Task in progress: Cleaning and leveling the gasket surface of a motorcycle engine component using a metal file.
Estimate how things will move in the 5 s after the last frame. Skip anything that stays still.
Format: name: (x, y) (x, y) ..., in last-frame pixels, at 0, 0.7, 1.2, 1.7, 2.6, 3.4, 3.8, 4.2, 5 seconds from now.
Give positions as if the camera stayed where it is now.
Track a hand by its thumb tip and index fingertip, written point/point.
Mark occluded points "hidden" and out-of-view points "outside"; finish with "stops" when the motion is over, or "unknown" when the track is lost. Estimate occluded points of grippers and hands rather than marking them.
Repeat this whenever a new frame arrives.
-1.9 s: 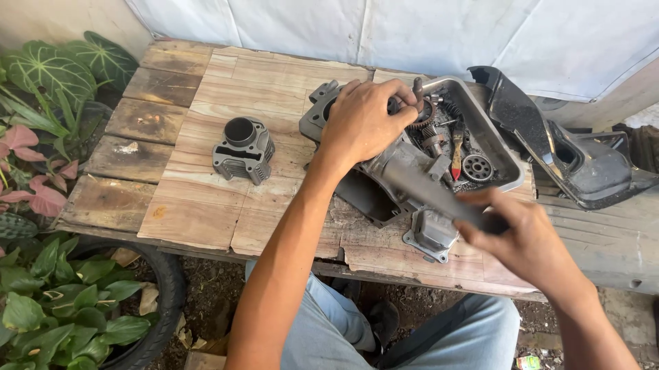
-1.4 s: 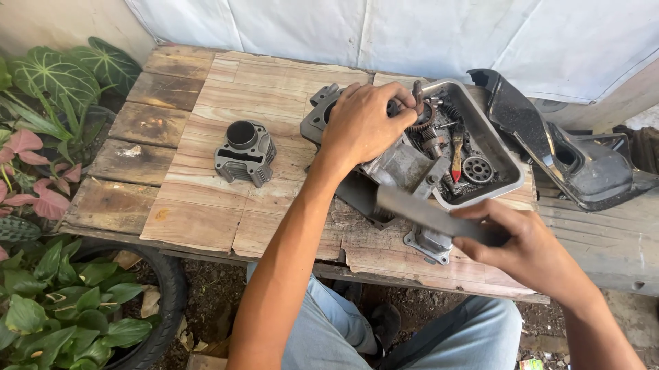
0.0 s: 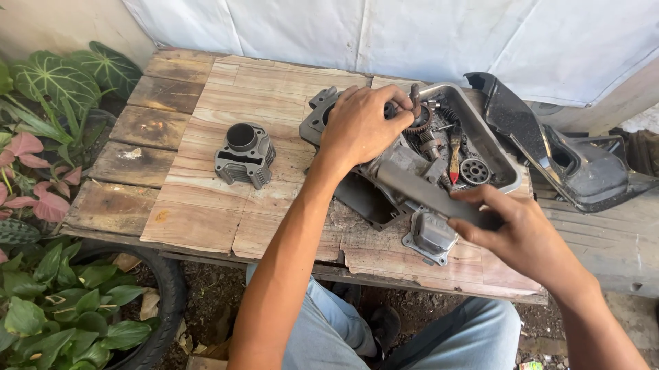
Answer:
wire brush with long dark gray handle: (438, 199) (432, 203) (468, 201) (464, 214) (473, 211) (440, 200) (439, 204) (449, 206) (465, 196)
right hand: (455, 230)/(452, 202) (447, 236)/(447, 211) (486, 233)/(486, 205) (489, 250)/(480, 224) (498, 245)/(491, 219) (461, 229)/(456, 207) (458, 229)/(455, 207) (477, 230)/(464, 207) (486, 228)/(482, 183)

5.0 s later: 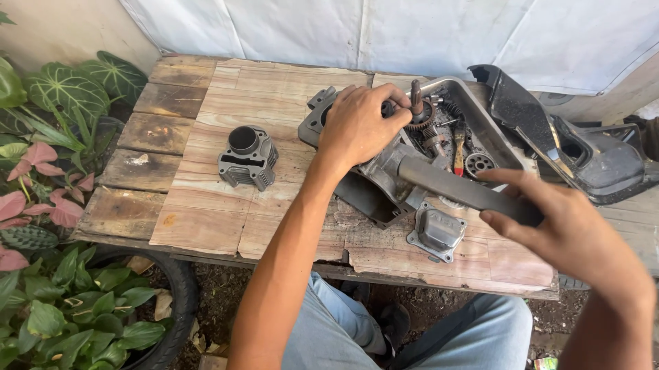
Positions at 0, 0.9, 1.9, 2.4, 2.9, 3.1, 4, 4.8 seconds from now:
wire brush with long dark gray handle: (466, 192) (436, 213) (441, 212) (450, 201) (449, 202) (446, 201) (449, 193) (470, 216)
right hand: (488, 224)/(483, 179) (451, 242)/(442, 200) (455, 240)/(449, 196) (462, 232)/(456, 189) (465, 234)/(451, 193) (462, 233)/(450, 190) (462, 224)/(453, 183) (485, 250)/(473, 203)

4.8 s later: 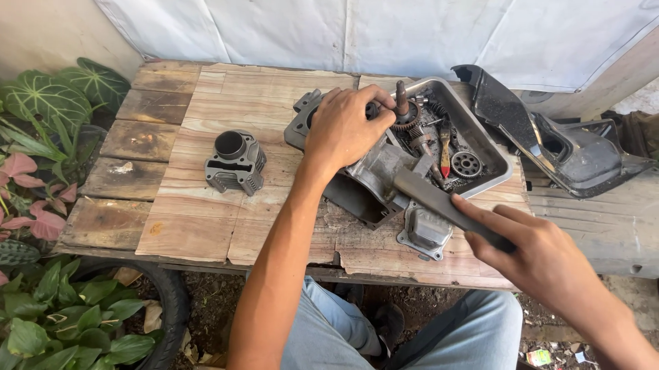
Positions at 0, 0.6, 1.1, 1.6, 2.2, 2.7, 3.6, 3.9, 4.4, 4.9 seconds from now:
wire brush with long dark gray handle: (453, 212) (443, 207) (446, 209) (452, 216) (430, 211) (429, 211) (451, 227) (416, 199) (405, 198) (412, 201)
right hand: (468, 245)/(455, 199) (455, 237)/(447, 193) (462, 240)/(451, 195) (470, 251)/(458, 204) (445, 243)/(438, 198) (442, 244)/(434, 197) (463, 261)/(455, 215) (431, 232)/(425, 186) (423, 227)/(415, 183) (431, 231)/(422, 189)

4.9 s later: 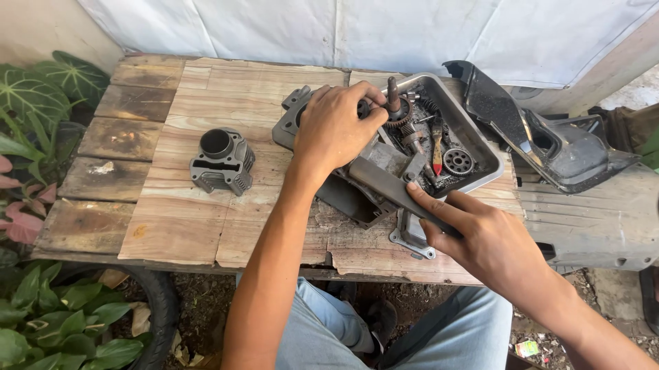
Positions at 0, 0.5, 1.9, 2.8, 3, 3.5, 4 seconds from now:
wire brush with long dark gray handle: (404, 198) (408, 201) (438, 228) (418, 220) (433, 229) (442, 227) (447, 220)
right hand: (423, 228)/(413, 186) (425, 233)/(415, 188) (457, 268)/(446, 220) (437, 258)/(424, 208) (452, 268)/(440, 218) (459, 267)/(446, 218) (465, 259)/(453, 210)

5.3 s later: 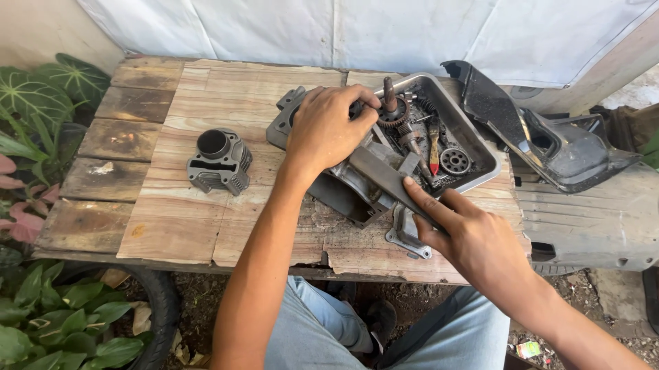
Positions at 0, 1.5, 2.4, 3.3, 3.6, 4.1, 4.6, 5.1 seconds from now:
wire brush with long dark gray handle: (399, 188) (424, 201) (407, 208) (428, 218) (407, 195) (407, 189) (412, 195) (423, 206)
right hand: (414, 226)/(408, 179) (441, 240)/(434, 192) (425, 241)/(413, 194) (445, 257)/(434, 210) (425, 230)/(413, 182) (423, 222)/(411, 179) (428, 229)/(418, 182) (441, 240)/(430, 192)

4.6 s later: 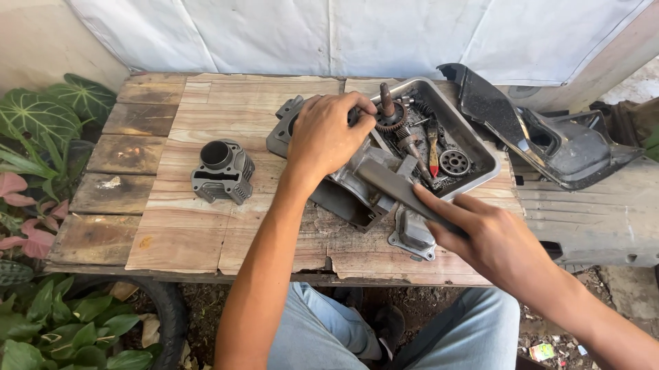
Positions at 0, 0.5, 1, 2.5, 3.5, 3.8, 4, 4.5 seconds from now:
wire brush with long dark gray handle: (412, 197) (423, 208) (447, 220) (418, 206) (431, 292) (403, 316) (395, 318) (413, 310)
left hand: (368, 119)/(367, 119) (372, 121)/(372, 124) (372, 121)/(369, 124) (372, 124)/(371, 124) (374, 120)/(371, 122) (373, 121)/(369, 119) (369, 106)/(366, 105) (364, 225)/(345, 210)
right hand: (429, 230)/(418, 184) (442, 241)/(430, 194) (474, 258)/(452, 207) (433, 237)/(427, 196) (438, 320)/(430, 280) (410, 335)/(407, 297) (402, 337)/(392, 302) (415, 319)/(403, 300)

